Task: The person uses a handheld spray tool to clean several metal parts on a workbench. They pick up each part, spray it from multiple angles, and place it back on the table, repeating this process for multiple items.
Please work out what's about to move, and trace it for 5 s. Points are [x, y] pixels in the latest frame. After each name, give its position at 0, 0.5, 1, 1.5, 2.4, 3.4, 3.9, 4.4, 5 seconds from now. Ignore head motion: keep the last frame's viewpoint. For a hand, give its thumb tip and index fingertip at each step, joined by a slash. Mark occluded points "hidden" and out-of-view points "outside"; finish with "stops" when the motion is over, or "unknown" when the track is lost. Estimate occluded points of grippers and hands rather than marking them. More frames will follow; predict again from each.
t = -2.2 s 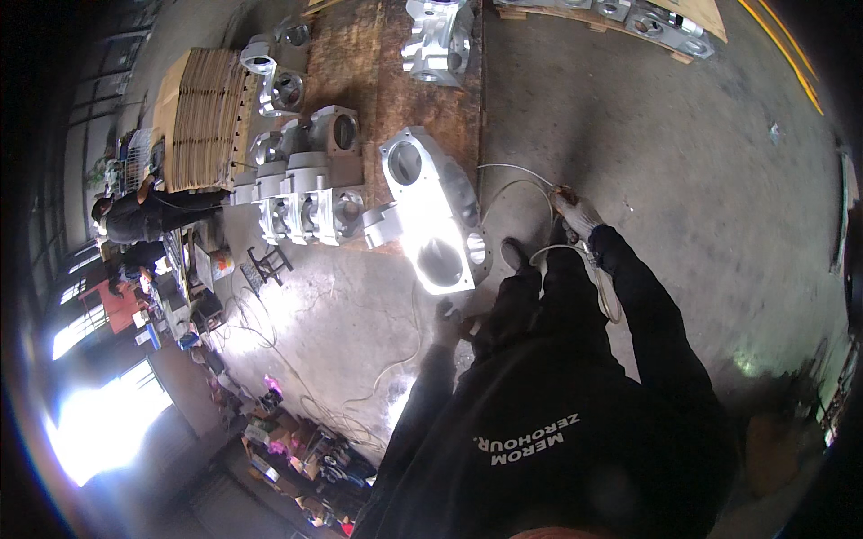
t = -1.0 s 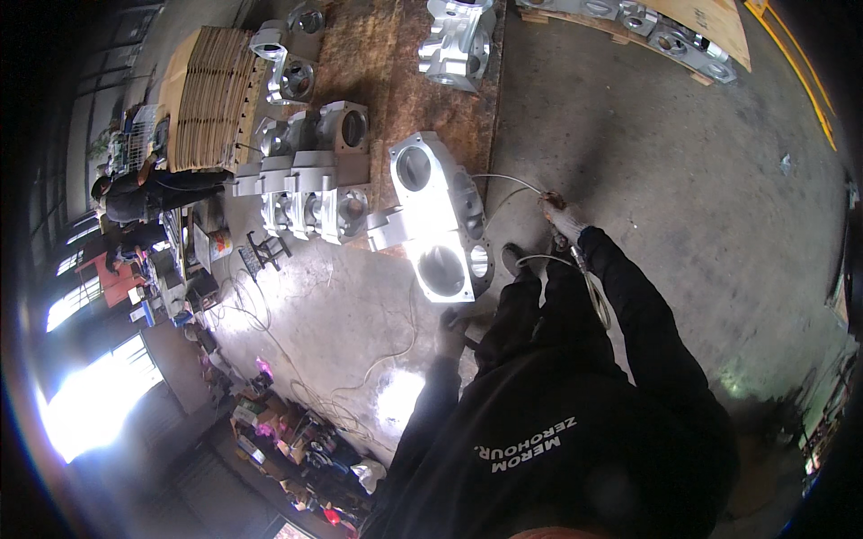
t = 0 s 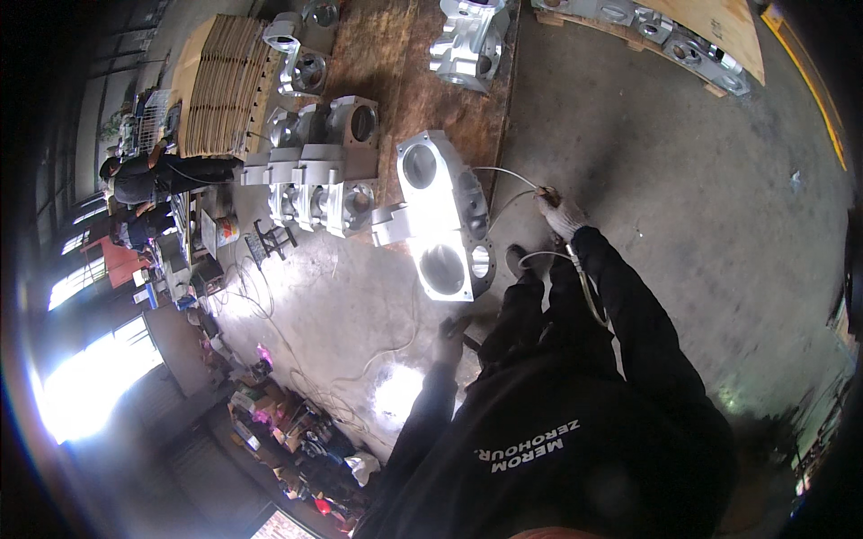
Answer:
air blow gun with long curved nozzle: [545, 194] [557, 200] [546, 194] [565, 224] [582, 256] [567, 263] stops
left hand: [463, 323]/[453, 317] [471, 309]/[466, 298] [468, 337]/[458, 327] [469, 334]/[461, 320] [469, 329]/[461, 314] [455, 343]/[448, 330] [468, 333]/[456, 323] [456, 336]/[448, 323] [456, 338]/[445, 323]
right hand: [538, 197]/[542, 201] [552, 200]/[550, 204] [543, 193]/[545, 204] [560, 223]/[568, 238] [577, 262]/[583, 277] [558, 265]/[562, 279] stops

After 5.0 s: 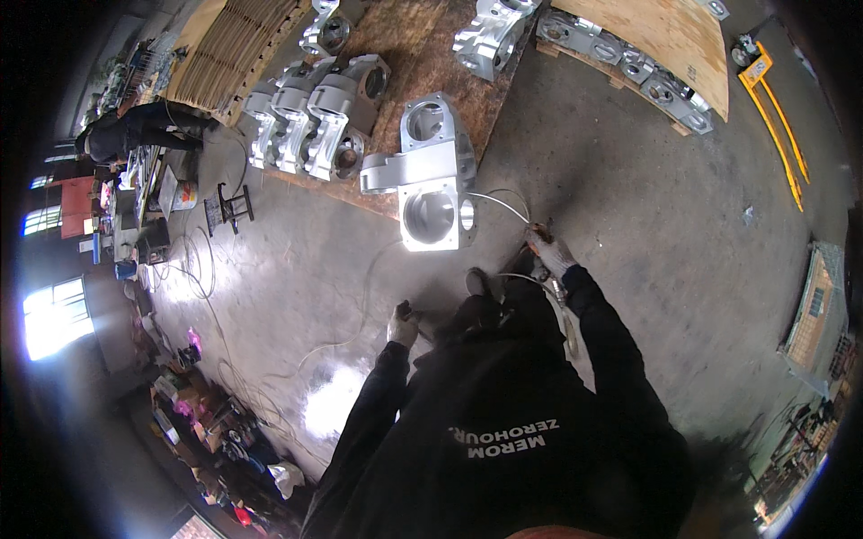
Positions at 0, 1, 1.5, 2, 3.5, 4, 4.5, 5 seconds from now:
air blow gun with long curved nozzle: [535, 230] [557, 248] [558, 241] [474, 235] [555, 182] [537, 170] [546, 162] [587, 143]
left hand: [418, 315]/[406, 301] [410, 316]/[401, 306] [419, 323]/[411, 309] [426, 336]/[420, 329] [464, 291]/[451, 277] [443, 344]/[433, 337] [398, 229]/[391, 226] [352, 206]/[369, 200]
right hand: [531, 233]/[532, 245] [547, 253]/[548, 264] [552, 249]/[557, 236] [484, 236]/[474, 222] [555, 189]/[560, 181] [534, 178]/[537, 177] [544, 165]/[540, 165] [584, 148]/[586, 154]

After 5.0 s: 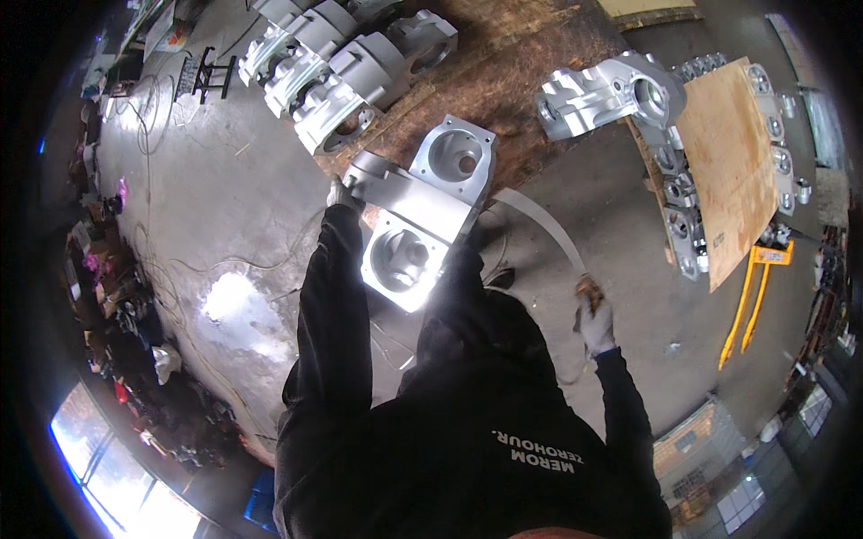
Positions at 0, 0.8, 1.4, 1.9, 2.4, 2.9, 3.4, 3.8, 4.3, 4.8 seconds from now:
air blow gun with long curved nozzle: [588, 288] [578, 212] [604, 277] [581, 275] [543, 230] [514, 262] [595, 289] [613, 232] [613, 240] [622, 224]
aluminium housing with two bores: [423, 210] [456, 217] [475, 212] [438, 135] [436, 146] [431, 134] [416, 126] [405, 116] [424, 133] [424, 133]
left hand: [329, 174]/[350, 175] [395, 185]/[380, 192] [424, 175]/[430, 179] [414, 149]/[410, 148] [423, 173]/[419, 159] [396, 139]/[387, 132] [388, 136]/[377, 144] [371, 125]/[372, 117] [358, 118]/[352, 130] [647, 120]/[661, 89]
right hand: [583, 293]/[580, 294] [570, 221]/[581, 214] [597, 284]/[603, 278] [575, 291]/[580, 281] [546, 234]/[557, 232] [514, 273]/[520, 268] [586, 293]/[593, 288] [612, 234]/[624, 235] [614, 249]/[620, 251] [616, 226]/[617, 226]

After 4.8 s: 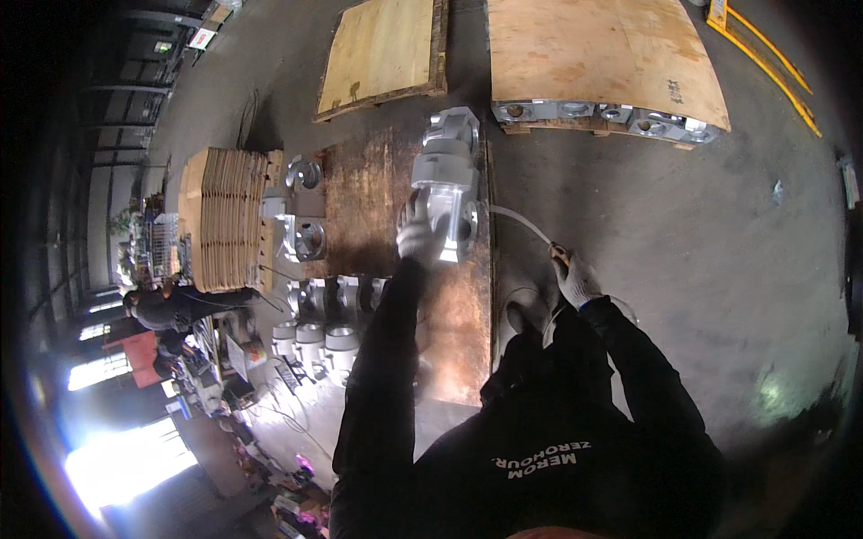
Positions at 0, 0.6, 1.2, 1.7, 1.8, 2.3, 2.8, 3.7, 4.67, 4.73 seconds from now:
air blow gun with long curved nozzle: [560, 253] [572, 175] [560, 170] [541, 150] [532, 149] [541, 165] [535, 159] [545, 209] [538, 202] [550, 209]
left hand: [446, 212]/[420, 183] [445, 143]/[422, 141] [440, 161]/[424, 141] [449, 151]/[431, 139] [447, 152]/[430, 140] [445, 150]/[430, 140] [441, 148]/[432, 140] [437, 145]/[429, 139] stops
right hand: [554, 263]/[560, 257] [569, 181]/[584, 182] [552, 164]/[550, 179] [535, 148]/[540, 166] [526, 151]/[529, 166] [533, 165]/[532, 182] [530, 157]/[530, 171] [539, 207]/[537, 218] [532, 201]/[530, 215] [538, 207]/[537, 219]

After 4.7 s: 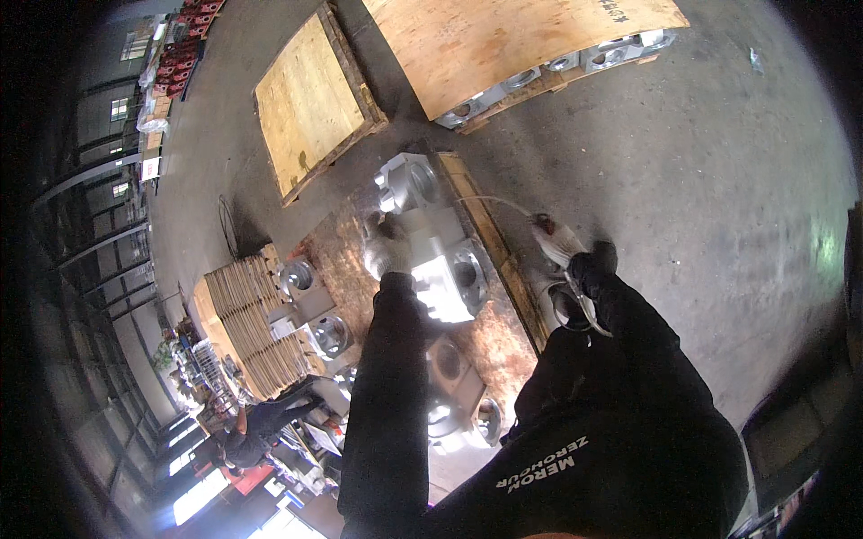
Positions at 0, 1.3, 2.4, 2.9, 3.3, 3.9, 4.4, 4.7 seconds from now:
air blow gun with long curved nozzle: [541, 222] [490, 174] [569, 217] [570, 274] [548, 272] [546, 267] [550, 256] [563, 262]
aluminium housing with two bores: [430, 237] [427, 236] [425, 246] [424, 248] [425, 243] [427, 244] [426, 245] [421, 256]
left hand: [391, 221]/[378, 221] [392, 221]/[376, 218] [393, 214]/[379, 214] [424, 226]/[375, 217] [426, 242]/[375, 223] [419, 244]/[373, 220] stops
right hand: [527, 229]/[531, 237] [482, 186]/[499, 186] [560, 231]/[563, 235] [559, 285]/[561, 293] [538, 281]/[546, 294] [539, 270]/[547, 280] [540, 269]/[547, 269] [559, 271]/[558, 272]

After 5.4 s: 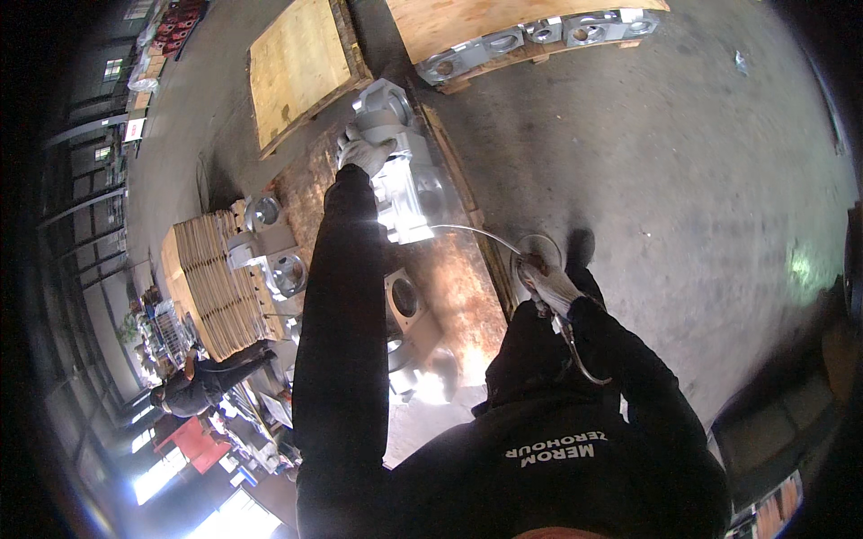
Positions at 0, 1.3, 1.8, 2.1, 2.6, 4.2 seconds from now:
air blow gun with long curved nozzle: [530, 263] [529, 242] [546, 233] [524, 206] [505, 209] [457, 210]
aluminium housing with two bores: [396, 160] [400, 157] [400, 158] [405, 151] [401, 157] [354, 199]
left hand: [393, 145]/[350, 122] [391, 151]/[345, 133] [394, 150]/[346, 131] [396, 144]/[348, 123] [372, 143]/[352, 126] [271, 222]/[280, 224]
right hand: [526, 268]/[527, 284] [517, 251]/[524, 261] [544, 230]/[545, 232] [516, 214]/[517, 210] [506, 221]/[507, 211] [463, 219]/[472, 204]

